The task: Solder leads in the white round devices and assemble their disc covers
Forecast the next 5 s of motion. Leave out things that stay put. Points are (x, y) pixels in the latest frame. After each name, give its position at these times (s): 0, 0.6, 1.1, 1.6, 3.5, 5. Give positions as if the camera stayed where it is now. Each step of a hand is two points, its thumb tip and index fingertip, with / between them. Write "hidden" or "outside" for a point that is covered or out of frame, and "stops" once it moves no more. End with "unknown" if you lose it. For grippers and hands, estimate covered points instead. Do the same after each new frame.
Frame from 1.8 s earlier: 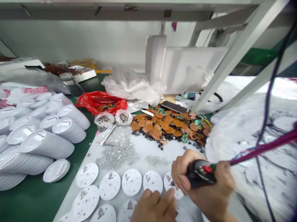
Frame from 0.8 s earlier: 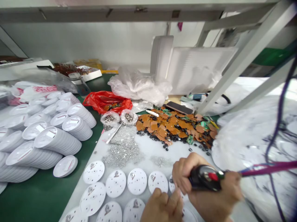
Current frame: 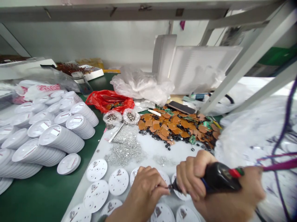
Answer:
black electric screwdriver with red button: (214, 179) (195, 173) (194, 171) (185, 173) (171, 173) (166, 155)
left hand: (168, 184)/(165, 193) (165, 192)/(165, 189) (160, 192)/(164, 189) (162, 192)/(164, 189) unknown
right hand: (243, 154)/(204, 176) (217, 159)/(180, 172) (211, 156)/(179, 171) (196, 161)/(171, 175) (188, 159)/(159, 176) (181, 139)/(157, 153)

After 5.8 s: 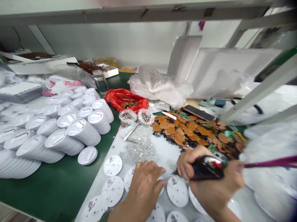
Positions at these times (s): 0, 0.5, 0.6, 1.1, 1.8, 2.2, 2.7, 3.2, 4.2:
black electric screwdriver with red button: (205, 168) (214, 176) (221, 179) (203, 178) (176, 171) (187, 169) (191, 154) (177, 149) (190, 166)
left hand: (163, 181)/(166, 174) (166, 187)/(164, 188) (162, 185)/(162, 188) (160, 190)/(161, 194) (156, 192)/(159, 187) (160, 199)/(160, 188) (152, 169)/(160, 164) (141, 166)/(153, 163) (162, 181)/(157, 181)
right hand: (239, 156)/(190, 164) (266, 155)/(208, 175) (273, 155)/(211, 175) (235, 152)/(190, 177) (189, 157)/(163, 172) (210, 151)/(172, 167) (214, 136)/(181, 152) (193, 133)/(168, 146) (222, 143)/(178, 168)

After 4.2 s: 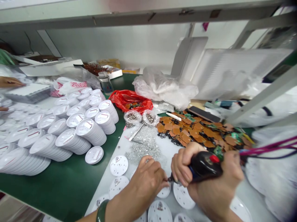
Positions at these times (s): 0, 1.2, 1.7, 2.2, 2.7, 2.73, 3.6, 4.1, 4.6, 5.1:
black electric screwdriver with red button: (203, 167) (159, 178) (181, 158) (191, 169) (162, 178) (165, 176) (152, 173) (136, 198) (177, 159) (186, 165)
left hand: (169, 182)/(164, 182) (166, 200)/(163, 194) (164, 200)/(163, 192) (158, 184)/(159, 187) (138, 184)/(147, 186) (136, 184)/(146, 184) (139, 188)/(144, 185) (134, 184)/(143, 188) (137, 190)/(143, 187) (160, 182)/(159, 178)
right hand: (236, 145)/(190, 169) (169, 166)/(148, 185) (195, 145)/(172, 157) (226, 145)/(181, 170) (187, 150)/(150, 178) (186, 150)/(150, 176) (165, 156)/(140, 173) (138, 194)/(126, 205) (193, 143)/(169, 157) (221, 141)/(178, 163)

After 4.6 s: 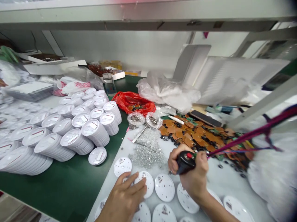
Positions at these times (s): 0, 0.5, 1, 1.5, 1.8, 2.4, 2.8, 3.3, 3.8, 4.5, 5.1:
black electric screwdriver with red button: (185, 162) (198, 168) (174, 165) (149, 164) (141, 163) (138, 170) (137, 151) (137, 149) (131, 147) (126, 159) (132, 146)
left hand: (142, 193)/(148, 189) (165, 185)/(165, 181) (151, 188)/(145, 195) (148, 203)/(145, 192) (151, 200)/(146, 188) (151, 204)/(147, 189) (122, 172)/(129, 162) (127, 168)/(132, 162) (128, 169)/(129, 172) (122, 181)/(128, 174) (113, 180)/(120, 171)
right hand: (202, 147)/(177, 160) (233, 146)/(190, 166) (198, 139)/(168, 166) (168, 143)/(140, 164) (149, 148)/(132, 166) (148, 156)/(128, 177) (149, 133)/(129, 151) (150, 131)/(129, 150) (150, 124)/(122, 149) (133, 145)/(117, 161) (144, 128)/(125, 145)

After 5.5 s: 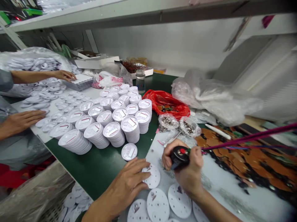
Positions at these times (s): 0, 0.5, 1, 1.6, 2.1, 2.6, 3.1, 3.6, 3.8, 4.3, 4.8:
black electric screwdriver with red button: (180, 158) (192, 164) (188, 166) (164, 158) (148, 160) (167, 159) (171, 152) (186, 163) (172, 177) (150, 182) (179, 189)
left hand: (146, 181)/(152, 176) (157, 174)/(159, 180) (153, 181)/(152, 186) (151, 192)/(154, 186) (153, 191)/(158, 185) (149, 193)/(157, 186) (144, 172)/(154, 169) (144, 160)/(150, 157) (133, 167)/(138, 165) (132, 185)/(136, 196) (150, 192)/(151, 197)
right hand: (193, 143)/(167, 155) (227, 142)/(181, 163) (220, 140)/(178, 165) (184, 137)/(153, 157) (158, 146)/(138, 162) (190, 147)/(151, 160) (182, 138)/(162, 150) (208, 142)/(173, 161) (192, 157)/(158, 179) (165, 165)/(138, 184) (208, 161)/(165, 187)

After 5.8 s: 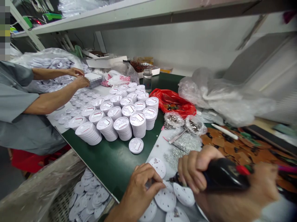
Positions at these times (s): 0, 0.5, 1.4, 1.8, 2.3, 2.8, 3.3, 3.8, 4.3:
black electric screwdriver with red button: (219, 176) (224, 187) (217, 192) (222, 196) (221, 193) (200, 181) (193, 178) (204, 160) (204, 157)
left hand: (162, 184)/(161, 186) (164, 189)/(164, 190) (167, 196)/(169, 202) (169, 199)/(163, 196) (177, 211)/(168, 202) unknown
right hand: (265, 152)/(205, 171) (271, 166)/(209, 181) (248, 171)/(198, 188) (258, 173)/(205, 191) (255, 168)/(206, 191) (221, 165)/(184, 178) (206, 166)/(178, 180) (231, 142)/(194, 155) (235, 143)/(192, 155)

